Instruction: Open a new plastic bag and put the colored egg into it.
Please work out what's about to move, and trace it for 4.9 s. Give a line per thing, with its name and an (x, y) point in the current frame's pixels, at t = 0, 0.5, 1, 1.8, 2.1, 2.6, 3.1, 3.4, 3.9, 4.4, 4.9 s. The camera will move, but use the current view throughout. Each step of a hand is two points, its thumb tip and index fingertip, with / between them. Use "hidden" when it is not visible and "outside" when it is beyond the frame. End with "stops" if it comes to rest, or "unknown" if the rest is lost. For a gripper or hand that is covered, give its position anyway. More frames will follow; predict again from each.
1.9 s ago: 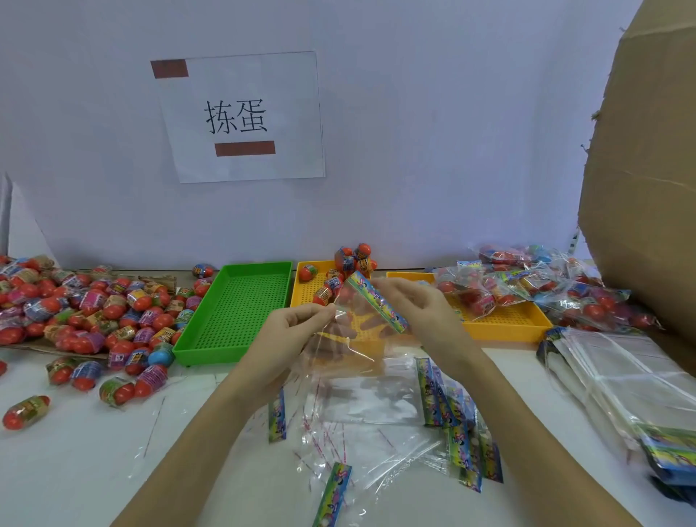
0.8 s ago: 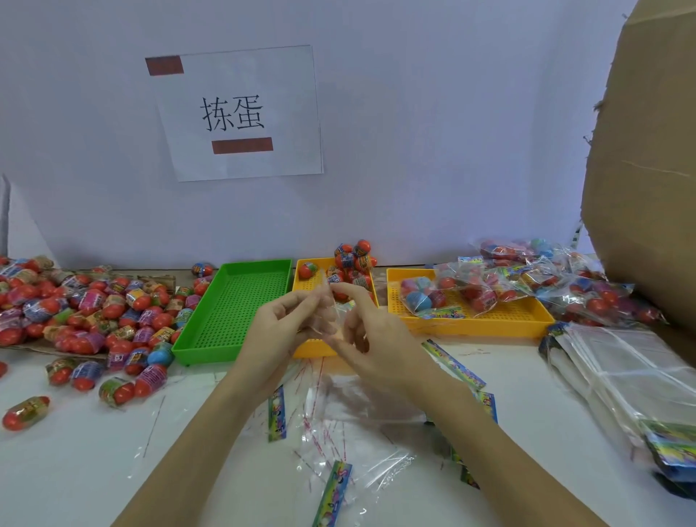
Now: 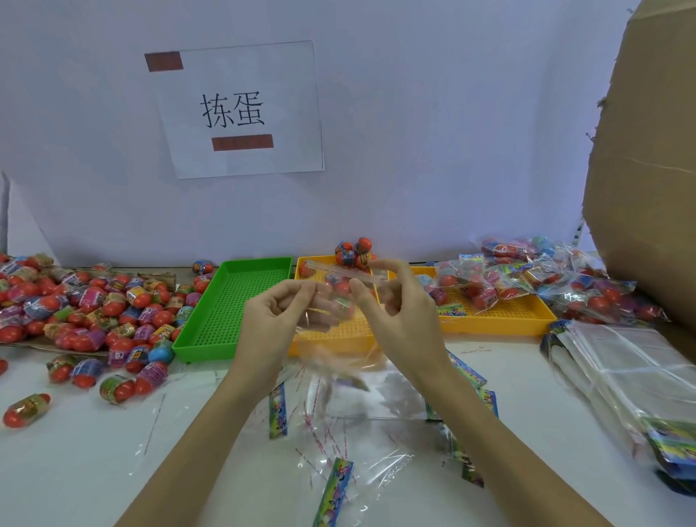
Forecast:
clear plastic bag with colorful header: (341, 324) (327, 342) (325, 356) (313, 348) (290, 315) (297, 320) (316, 337) (316, 348) (313, 359) (312, 360) (298, 349)
red egg with gray-green wrapper: hidden hidden hidden hidden (340, 308) (362, 293) (361, 276) (336, 295) (319, 322) (306, 335) (294, 347)
left hand: (311, 284)/(327, 290) (339, 312)/(342, 312) (342, 316)/(343, 316) (344, 331)/(342, 305) (306, 305)/(300, 289) (311, 310)/(306, 293) (346, 328)/(344, 303) (347, 324)/(343, 298) (344, 324)/(345, 304) (331, 325)/(335, 310) (318, 306)/(313, 304)
right hand: (356, 280)/(366, 268) (363, 286)/(367, 281) (342, 310)/(343, 294) (354, 290)/(342, 285) (354, 307)/(345, 304) (346, 300)/(345, 287) (355, 283)/(368, 263) (342, 302)/(338, 276) (336, 307)/(328, 313) (328, 315)/(313, 320) (350, 305)/(347, 306)

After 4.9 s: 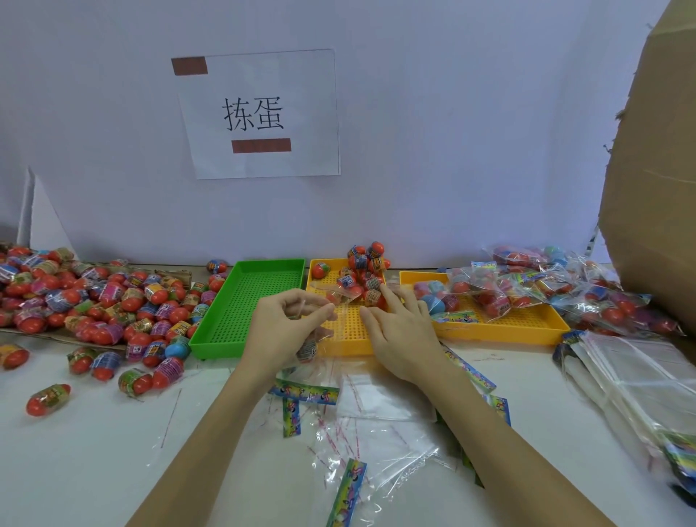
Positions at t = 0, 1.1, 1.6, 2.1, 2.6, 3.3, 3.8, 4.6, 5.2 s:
clear plastic bag with colorful header: (312, 350) (331, 354) (338, 363) (341, 364) (341, 360) (339, 370) (338, 368) (363, 320) (366, 316)
red egg with gray-green wrapper: (308, 348) (327, 353) (334, 358) (337, 361) (338, 357) (337, 371) (339, 378) (356, 328) (363, 329)
red egg with gold wrapper: (372, 297) (368, 285) (364, 288) (371, 282) (365, 291) (359, 348) (348, 352) (355, 305) (362, 302)
left hand: (333, 308)/(328, 306) (356, 313)/(349, 308) (362, 322)/(355, 303) (375, 325)/(351, 286) (366, 323)/(354, 319) (363, 321)/(351, 318) (359, 318)/(350, 312) (366, 342)/(355, 300) (356, 322)/(355, 298)
right hand: (364, 308)/(359, 309) (370, 283)/(373, 272) (363, 294)/(363, 274) (373, 285)/(373, 270) (366, 295)/(363, 281) (365, 316)/(353, 313) (349, 356)/(349, 329) (373, 311)/(369, 294) (370, 308)/(375, 306)

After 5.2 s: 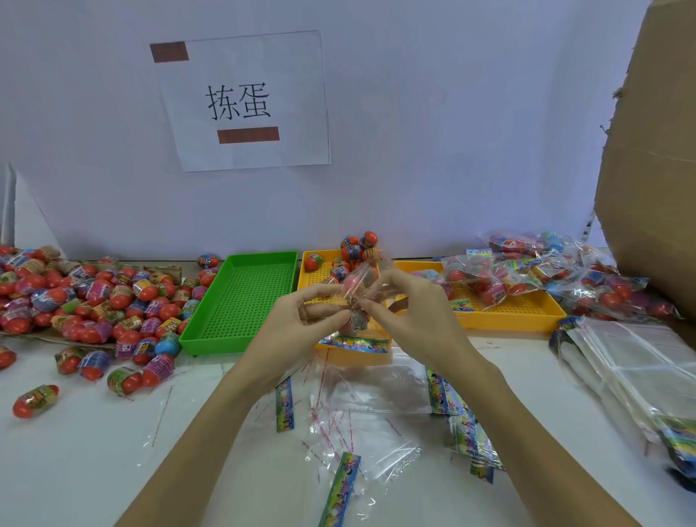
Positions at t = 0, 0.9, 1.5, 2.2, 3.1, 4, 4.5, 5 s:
clear plastic bag with colorful header: (359, 308) (338, 308) (345, 313) (339, 308) (344, 337) (318, 330) (317, 334) (317, 342)
red egg with gray-green wrapper: (356, 321) (337, 319) (363, 312) (345, 321) (352, 355) (333, 346) (329, 356) (327, 361)
red egg with gold wrapper: (353, 293) (316, 308) (322, 304) (325, 308) (324, 350) (304, 348) (303, 353) (301, 357)
red egg with pink wrapper: hidden hidden hidden hidden (350, 287) (350, 287) (350, 285) (353, 250)
left hand: (348, 314)/(347, 289) (327, 294)/(331, 301) (339, 301)/(337, 304) (329, 280)/(340, 295) (351, 322)/(345, 313) (299, 293)/(313, 294) (289, 296)/(319, 290) (291, 295)/(293, 277)
right hand: (362, 299)/(367, 297) (344, 292)/(368, 242) (341, 326)/(342, 312) (356, 295)/(347, 314) (362, 286)/(359, 289) (345, 303)/(343, 293) (349, 297)/(342, 272) (357, 254)/(366, 238)

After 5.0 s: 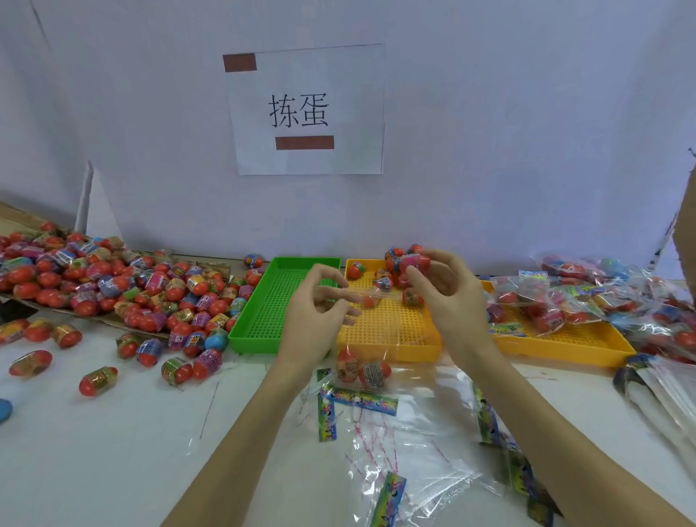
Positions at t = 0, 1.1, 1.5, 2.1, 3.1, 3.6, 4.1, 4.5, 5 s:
clear plastic bag with colorful header: (364, 353) (380, 338) (378, 322) (363, 313) (374, 359) (375, 361) (371, 350) stops
red egg with gray-green wrapper: (374, 374) (392, 352) (387, 339) (374, 332) (384, 376) (386, 378) (382, 365) stops
red egg with gold wrapper: (348, 366) (367, 348) (362, 339) (348, 333) (357, 371) (359, 371) (355, 358) stops
red egg with pink wrapper: (412, 264) (383, 291) (375, 303) (344, 298) (365, 347) (373, 344) (374, 338) (373, 339) (382, 332)
red egg with gray-blue wrapper: (412, 297) hidden hidden (410, 296) (392, 279) (393, 281) (377, 303) (365, 315) (363, 325)
left hand: (341, 303)/(345, 286) (371, 305)/(378, 277) (385, 311)/(377, 264) (364, 298)/(359, 263) (372, 318)/(374, 309) (363, 312)/(376, 293) (354, 295)/(374, 279) (357, 311)/(379, 276) (357, 314)/(374, 278)
right hand: (412, 268)/(420, 252) (375, 299)/(372, 284) (393, 279)/(378, 290) (400, 305)/(400, 305) (392, 290)/(383, 268) (393, 287)/(380, 266) (373, 307)/(375, 287) (377, 303)/(374, 292) (366, 339)/(357, 299)

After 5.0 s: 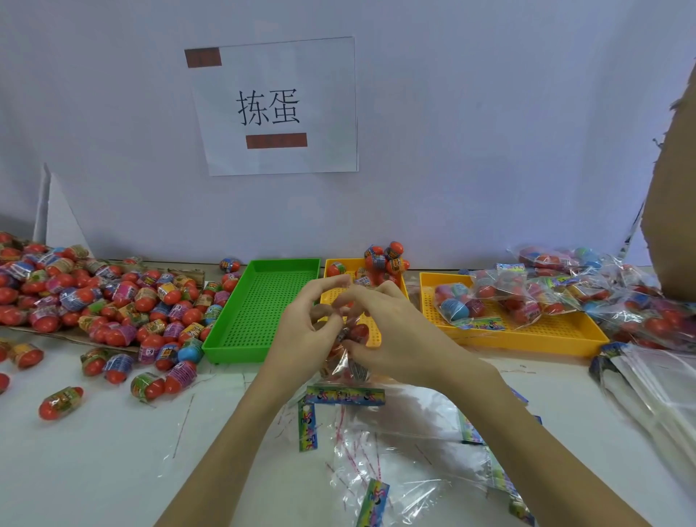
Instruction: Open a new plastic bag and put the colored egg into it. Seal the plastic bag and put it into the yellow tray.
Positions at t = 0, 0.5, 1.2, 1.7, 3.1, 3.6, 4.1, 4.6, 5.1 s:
clear plastic bag with colorful header: (347, 353) (345, 345) (365, 364) (367, 368) (351, 366) (353, 364) (375, 361) (370, 364) (384, 355)
red egg with gray-green wrapper: (358, 372) (356, 367) (377, 382) (379, 385) (364, 383) (366, 381) (387, 376) (384, 380) (398, 371)
red egg with gold wrapper: (332, 366) (329, 364) (349, 376) (351, 379) (337, 376) (339, 373) (361, 372) (356, 373) (370, 366)
red egg with pink wrapper: (357, 337) (355, 341) (376, 354) (378, 358) (364, 355) (366, 354) (384, 347) (381, 349) (392, 342)
red egg with gray-blue wrapper: (339, 329) (337, 335) (355, 344) (358, 346) (345, 346) (347, 342) (361, 339) (360, 340) (370, 332)
thin adhesive backing strip: hidden hidden hidden hidden (462, 282) (415, 304) hidden hidden hidden
left hand: (334, 317)/(350, 279) (342, 302)/(340, 269) (345, 301)/(350, 296) (356, 312)/(346, 275) (334, 311)/(338, 301) (335, 308)/(341, 298) (349, 304)/(344, 291) (355, 318)/(350, 316) (354, 320)/(358, 316)
right hand: (343, 343)/(332, 302) (362, 293)/(368, 288) (351, 305)/(354, 295) (360, 303)/(357, 295) (480, 285)/(478, 298) (425, 288)/(407, 290) (395, 303)/(390, 312) (391, 317)/(390, 318) (411, 315)/(404, 313)

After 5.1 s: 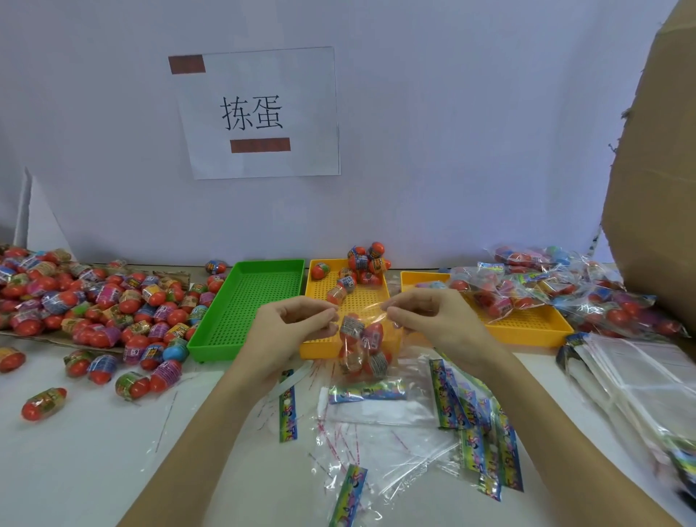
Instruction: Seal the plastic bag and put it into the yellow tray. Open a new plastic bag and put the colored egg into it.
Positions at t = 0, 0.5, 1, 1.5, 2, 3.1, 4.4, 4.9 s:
clear plastic bag with colorful header: (365, 350) (372, 344) (372, 347) (366, 342) (356, 345) (438, 266) stops
red egg with gold wrapper: (351, 360) (356, 356) (356, 359) (349, 351) (340, 350) hidden hidden hidden
clear plastic bag with colorful header: (389, 397) (389, 397) (389, 397) (389, 397) (389, 397) (389, 397) (353, 310) (338, 320)
left hand: (336, 316)/(339, 313) (336, 319)/(341, 304) (329, 323)/(342, 317) (340, 316)/(339, 305) (345, 311)/(340, 290) (291, 274)/(320, 295) (288, 265)/(299, 278) (328, 298)/(326, 295)
right hand: (389, 311)/(383, 309) (403, 307)/(390, 306) (413, 311)/(389, 315) (389, 312)/(385, 308) (362, 318)/(360, 319) (454, 277)/(452, 269) (384, 303)/(390, 303) (363, 311)/(366, 299)

